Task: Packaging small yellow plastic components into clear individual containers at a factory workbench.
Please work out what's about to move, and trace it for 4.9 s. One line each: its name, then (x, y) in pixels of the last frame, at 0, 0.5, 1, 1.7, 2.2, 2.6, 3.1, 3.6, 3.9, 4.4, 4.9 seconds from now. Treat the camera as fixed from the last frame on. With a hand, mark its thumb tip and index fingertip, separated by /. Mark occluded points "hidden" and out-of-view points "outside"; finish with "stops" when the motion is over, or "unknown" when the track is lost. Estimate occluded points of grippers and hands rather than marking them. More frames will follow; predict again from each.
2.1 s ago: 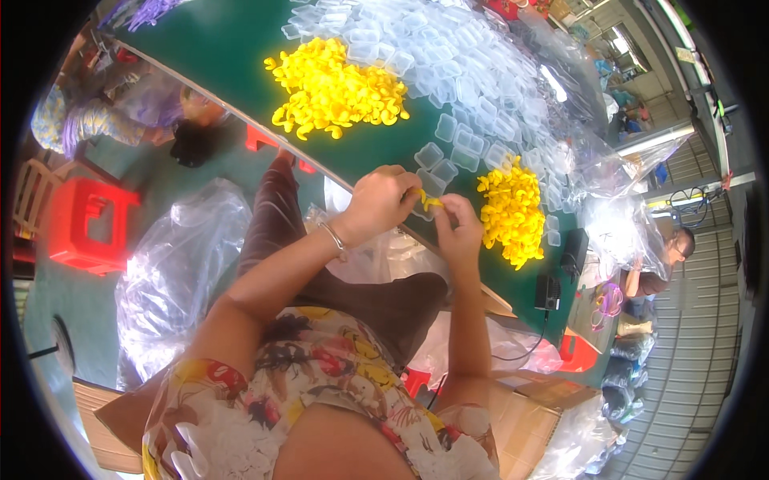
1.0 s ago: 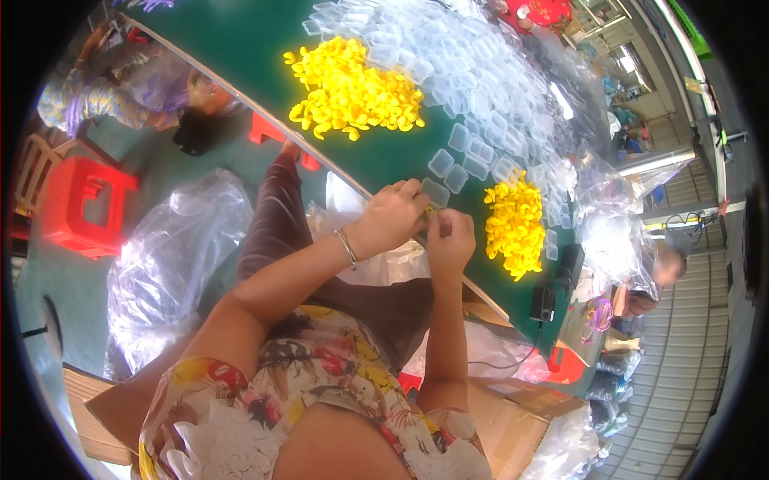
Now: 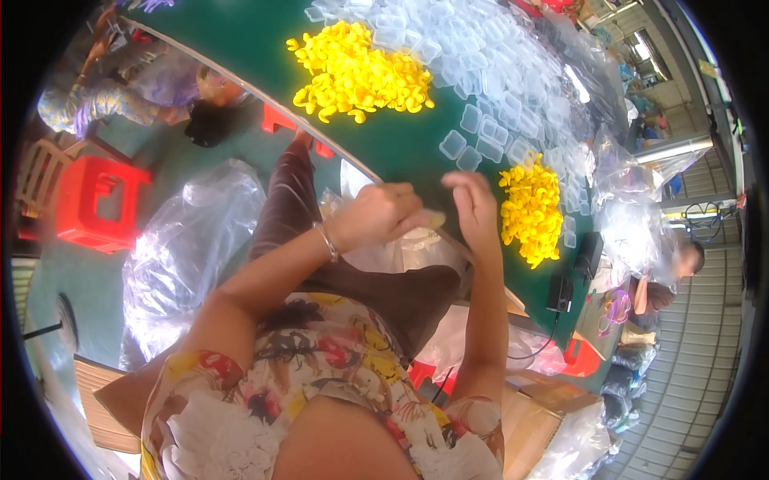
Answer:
clear hinged plastic container: (460, 152) (452, 171) (447, 177) (447, 177) (448, 177) (451, 189) (444, 197) hidden hidden hidden hidden
clear hinged plastic container: (491, 142) (491, 142) (491, 142) (491, 142) (491, 142) (491, 142) (491, 142) (476, 158) (446, 175) stops
small yellow plastic piece: hidden hidden hidden (435, 175) (447, 186) hidden hidden hidden hidden hidden hidden
small yellow plastic piece: hidden hidden (503, 180) (455, 187) (457, 187) hidden hidden hidden hidden hidden hidden
small yellow plastic piece: hidden hidden hidden hidden hidden hidden hidden hidden hidden (432, 147) (446, 183)
left hand: (422, 223)/(413, 212) (363, 131)/(368, 118) (395, 145)/(389, 142) (429, 175)/(423, 168) (446, 199)/(448, 172) (444, 202)/(451, 165) (435, 198)/(427, 188) (425, 191)/(422, 181) (428, 109)/(429, 107) (429, 149)/(427, 142) (445, 189)/(442, 175)
right hand: (441, 196)/(444, 183) (438, 189)/(443, 177) (499, 185)/(506, 181) (461, 194)/(467, 188) (465, 168)/(467, 156) (463, 187)/(466, 171) (442, 198)/(445, 185) (472, 176)/(473, 175) (454, 198)/(454, 195) (500, 173)/(507, 172) (460, 193)/(459, 186)

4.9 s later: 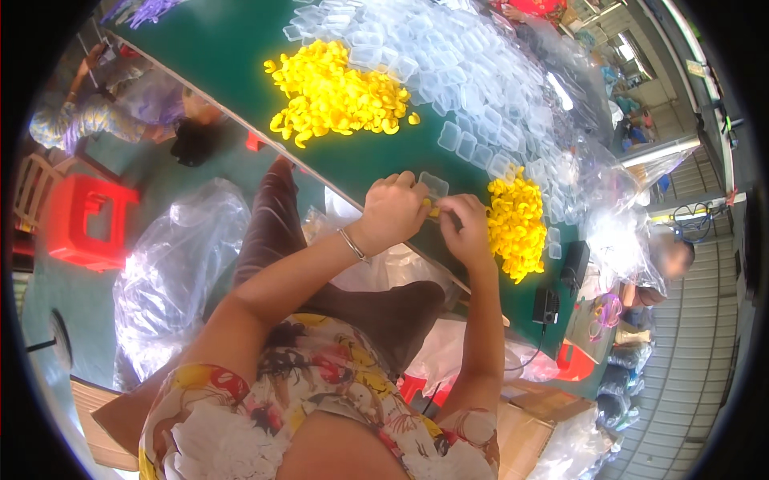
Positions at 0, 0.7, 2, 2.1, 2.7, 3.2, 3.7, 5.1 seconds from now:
clear hinged plastic container: (458, 140) (458, 140) (458, 140) (458, 140) (458, 140) (424, 191) (433, 197) hidden
clear hinged plastic container: hidden hidden hidden hidden hidden (474, 153) (474, 153) (440, 160)
small yellow plastic piece: (413, 119) (413, 119) hidden hidden (427, 188) (417, 195) hidden hidden
small yellow plastic piece: hidden hidden hidden hidden (466, 193) (425, 191) hidden hidden
left hand: (425, 209)/(422, 195) (426, 214)/(426, 194) (422, 153)/(421, 148) (412, 158)/(410, 153) (423, 187)/(426, 182) (416, 196)/(423, 182) (415, 206)/(429, 173) (388, 146)/(391, 141)
right hand: (441, 213)/(439, 206) (435, 215)/(442, 197) (497, 195)/(504, 189) (498, 188)/(505, 184) (475, 194)/(476, 192) (439, 193)/(434, 183) (436, 210)/(450, 188) (436, 181)/(441, 179)

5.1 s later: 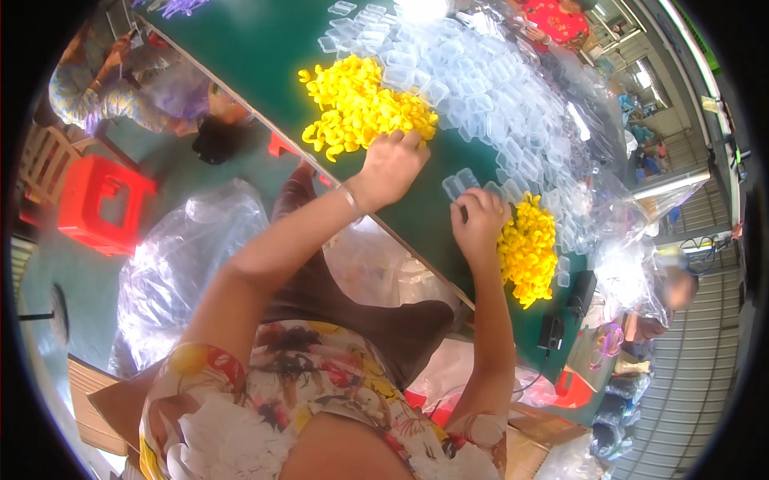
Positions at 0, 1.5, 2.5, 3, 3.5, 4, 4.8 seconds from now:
clear hinged plastic container: (461, 185) (447, 216) (444, 212) (454, 225) (437, 248) hidden hidden
clear hinged plastic container: hidden (485, 198) (485, 198) (485, 198) (485, 198) (487, 193) (440, 216)
small yellow plastic piece: hidden (443, 236) (436, 224) (447, 235) (435, 250) hidden hidden
left hand: (413, 168)/(417, 163) (433, 226)/(436, 218) (430, 233)/(440, 219) (433, 237)/(443, 217) (437, 244)/(434, 234) (416, 231)/(414, 220) (421, 162)/(427, 157)
right hand: (456, 205)/(461, 203) (455, 240)/(450, 226) (450, 233)/(449, 224) (459, 227)/(467, 212) (446, 240)/(446, 229) (475, 205)/(496, 179) (436, 234)/(435, 213)

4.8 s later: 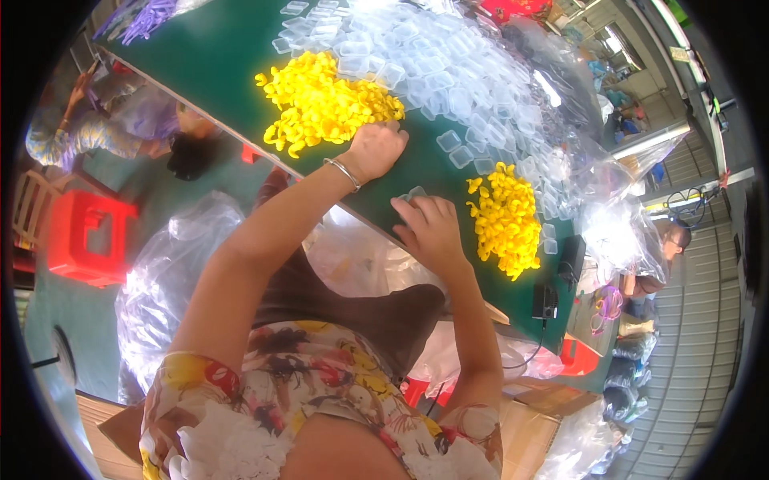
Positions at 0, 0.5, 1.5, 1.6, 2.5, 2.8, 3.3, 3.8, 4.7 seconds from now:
clear hinged plastic container: (413, 198) (414, 208) (417, 205) (417, 206) (414, 211) (419, 219) hidden hidden hidden
clear hinged plastic container: (455, 149) (455, 149) (455, 149) (455, 149) (455, 149) (455, 149) (455, 149) (405, 183) (401, 196)
small yellow plastic piece: hidden hidden (458, 214) (456, 217) (416, 227) hidden hidden hidden hidden
left hand: (390, 147)/(395, 141) (402, 174)/(404, 172) (398, 219)/(412, 198) (397, 224)/(411, 201) (403, 233)/(408, 203) (406, 227)/(409, 203) (387, 265)/(388, 249) (306, 149)/(306, 141) (363, 179)/(368, 171)
right hand: (412, 217)/(407, 196) (471, 191)/(477, 188) (461, 221)/(463, 214) (464, 224)/(464, 216) (428, 205)/(433, 192) (417, 228)/(422, 211) (454, 175)/(456, 161) (405, 208)/(403, 196) (449, 218)/(452, 206)

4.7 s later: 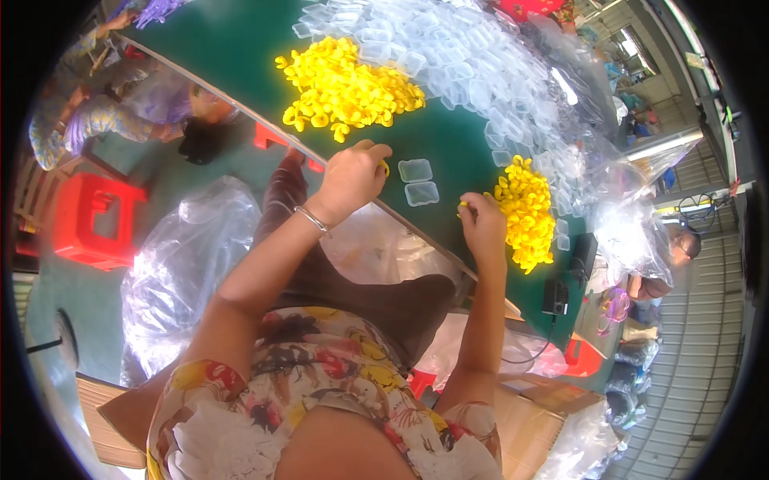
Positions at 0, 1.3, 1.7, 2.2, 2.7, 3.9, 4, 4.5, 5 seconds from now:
small yellow plastic piece: (384, 167) (424, 195) (422, 195) hidden hidden hidden hidden hidden hidden
small yellow plastic piece: (463, 206) (434, 201) (431, 205) hidden hidden hidden hidden hidden hidden
small yellow plastic piece: hidden hidden hidden hidden hidden (400, 163) (414, 173) (438, 200) (436, 198)
left hand: (380, 164)/(385, 157) (417, 209)/(423, 182) (413, 211)/(415, 198) (417, 197)/(412, 188) (404, 253)/(398, 243) (395, 170)/(397, 155) (408, 179)/(409, 166) (436, 205)/(437, 196) (435, 203)/(435, 189)
right hand: (464, 207)/(468, 196) (434, 185)/(444, 172) (438, 203)/(446, 191) (424, 201)/(429, 189) (494, 158)/(502, 155) (504, 166)/(505, 162) (502, 166)/(502, 163) (497, 167)/(499, 160) (490, 161)/(493, 156)

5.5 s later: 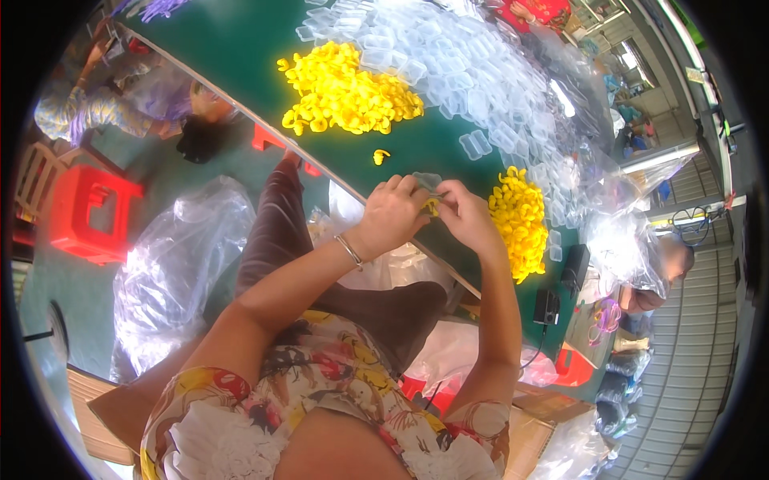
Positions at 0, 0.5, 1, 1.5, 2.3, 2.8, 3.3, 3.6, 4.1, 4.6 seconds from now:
clear hinged plastic container: (476, 144) (476, 144) (476, 144) (459, 148) (433, 197) (434, 199) (442, 207) (432, 212) (429, 208) (423, 211)
small yellow plastic piece: (381, 156) (381, 156) (381, 156) (381, 156) (418, 187) (426, 206) hidden hidden hidden hidden
small yellow plastic piece: hidden hidden hidden hidden (474, 204) (436, 211) hidden hidden hidden hidden
left hand: (423, 221)/(426, 195) (422, 222)/(427, 193) (425, 211)/(414, 203) (399, 250)/(392, 241) (414, 189)/(418, 177) (426, 213)/(429, 192) (430, 213)/(431, 195) (428, 212)/(420, 206) (419, 210)/(413, 206) (412, 218)/(411, 209)
right hand: (441, 204)/(440, 193) (438, 192)/(442, 176) (427, 213)/(431, 202) (454, 165)/(459, 155) (480, 208)/(483, 204) (452, 201)/(455, 188) (438, 215)/(445, 197) (429, 216)/(433, 203) (532, 142)/(552, 137) (506, 132)/(521, 125)

